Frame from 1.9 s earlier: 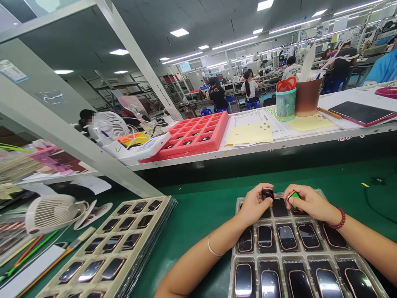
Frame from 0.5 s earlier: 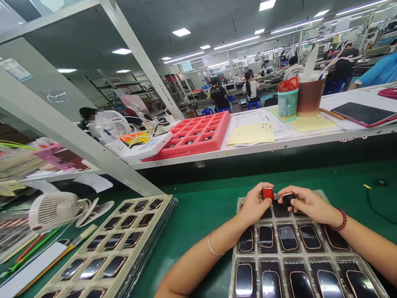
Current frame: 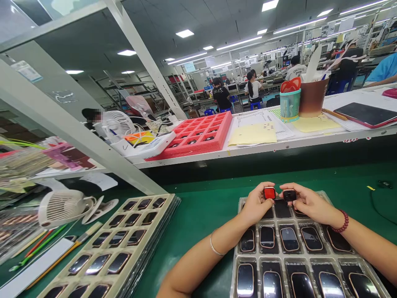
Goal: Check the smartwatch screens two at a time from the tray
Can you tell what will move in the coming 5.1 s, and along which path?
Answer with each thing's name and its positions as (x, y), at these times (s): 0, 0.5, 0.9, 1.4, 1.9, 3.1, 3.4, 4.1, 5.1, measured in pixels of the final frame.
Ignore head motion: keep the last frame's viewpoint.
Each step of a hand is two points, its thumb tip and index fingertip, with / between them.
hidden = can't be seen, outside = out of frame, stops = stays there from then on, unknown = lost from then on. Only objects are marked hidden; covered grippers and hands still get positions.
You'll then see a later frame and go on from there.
rose-gold smartwatch: (270, 193) (267, 190) (264, 183) (269, 194) (268, 197) (270, 195) (271, 195) (271, 197) (269, 194)
rose-gold smartwatch: (290, 195) (288, 191) (295, 182) (290, 193) stops
left hand: (273, 202)/(274, 186) (276, 202)/(270, 180) (258, 177)/(273, 184) (278, 200)/(275, 188) (278, 199)/(275, 194) (277, 201)/(277, 188) (277, 203)/(277, 186) (272, 192)/(278, 190) (276, 201)/(274, 186)
right hand: (291, 204)/(280, 189) (290, 201)/(282, 180) (300, 176)/(285, 185) (289, 199)/(281, 186) (288, 200)/(280, 190) (288, 202)/(280, 190) (288, 202)/(281, 191) (287, 201)/(280, 191) (289, 204)/(280, 187)

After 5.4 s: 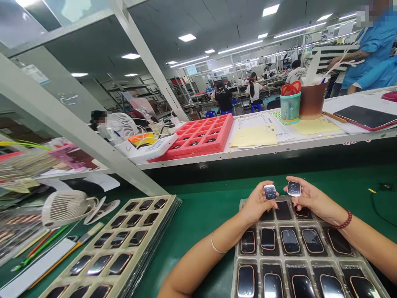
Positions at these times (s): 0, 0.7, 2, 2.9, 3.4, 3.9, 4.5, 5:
rose-gold smartwatch: (270, 192) (266, 185) (274, 197) stops
rose-gold smartwatch: (294, 189) (298, 184) (294, 198) stops
left hand: (280, 203)/(273, 185) (257, 178)/(275, 188) (277, 202)/(279, 190) (277, 203)/(279, 191) (277, 204)/(279, 191) (277, 204)/(279, 191) (277, 201)/(279, 191) (276, 206)/(276, 186)
right hand: (292, 199)/(286, 179) (301, 176)/(289, 190) (291, 205)/(285, 195) (291, 206)/(284, 198) (291, 204)/(284, 198) (290, 201)/(284, 198) (291, 206)/(284, 200) (291, 207)/(283, 199)

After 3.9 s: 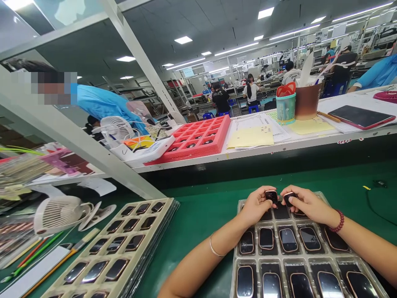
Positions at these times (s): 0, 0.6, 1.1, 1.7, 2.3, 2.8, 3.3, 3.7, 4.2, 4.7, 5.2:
rose-gold smartwatch: (271, 197) (271, 197) (271, 195) (269, 194) (291, 254) (274, 204) (278, 192) (272, 190) (269, 196) (266, 204) (271, 195)
rose-gold smartwatch: (290, 199) (290, 199) (291, 199) (291, 200) (293, 199) (305, 219) (325, 252) (291, 192) (300, 196) (311, 201) (291, 194)
left hand: (276, 204)/(277, 191) (275, 201)/(277, 191) (275, 206)/(274, 186) (273, 206)/(272, 186) (279, 290)/(304, 246) (279, 225)/(281, 191) (285, 196)/(281, 184) (278, 194)/(278, 185) unknown
right hand: (288, 200)/(282, 198) (290, 205)/(282, 200) (290, 206)/(281, 199) (291, 206)/(282, 198) (288, 204)/(283, 196) (316, 218)/(292, 208) (341, 262)/(306, 242) (291, 193)/(282, 184) unknown

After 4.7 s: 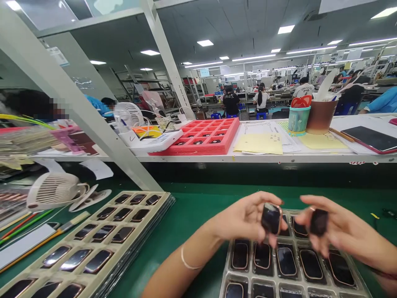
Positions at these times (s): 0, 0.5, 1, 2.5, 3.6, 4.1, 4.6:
rose-gold smartwatch: (271, 219) (274, 207) (274, 207) (278, 209) (267, 208) hidden hidden
rose-gold smartwatch: (319, 222) (294, 210) (293, 211) (288, 211) (293, 208) (280, 223) (280, 223)
rose-gold smartwatch: (300, 227) (300, 227) (300, 227) (300, 227) (300, 227) (300, 227) (295, 204)
rose-gold smartwatch: (322, 228) (322, 228) (322, 228) (322, 228) (322, 228) (322, 228) (315, 210)
left hand: (262, 247)/(273, 207) (281, 212)/(281, 203) (282, 214)/(280, 201) (284, 215)/(282, 198) (273, 208)/(272, 209) (289, 218)/(291, 216) (299, 205)/(299, 201)
right hand: (317, 232)/(298, 201) (292, 209)/(284, 202) (292, 217)/(283, 203) (292, 215)/(283, 204) (288, 210)/(286, 210) (313, 218)/(315, 221) (312, 208)/(310, 207)

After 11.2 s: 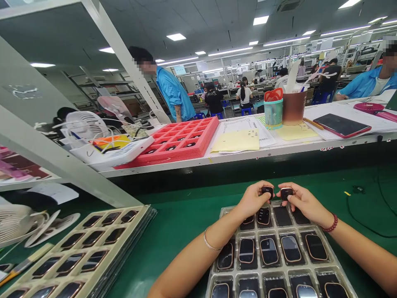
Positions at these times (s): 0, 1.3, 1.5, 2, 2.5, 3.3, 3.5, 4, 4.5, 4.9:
rose-gold smartwatch: (267, 193) (268, 191) (268, 191) (267, 192) (269, 190) (269, 189) (271, 193) (274, 193) (276, 195) (273, 193)
left hand: (272, 196)/(275, 188) (272, 200)/(276, 187) (272, 198)/(274, 186) (272, 196)/(275, 186) (271, 198)/(275, 186) (271, 194)/(274, 181) (274, 194)/(276, 180) (277, 199)/(277, 185) (279, 204)/(277, 191) (279, 199)/(275, 187)

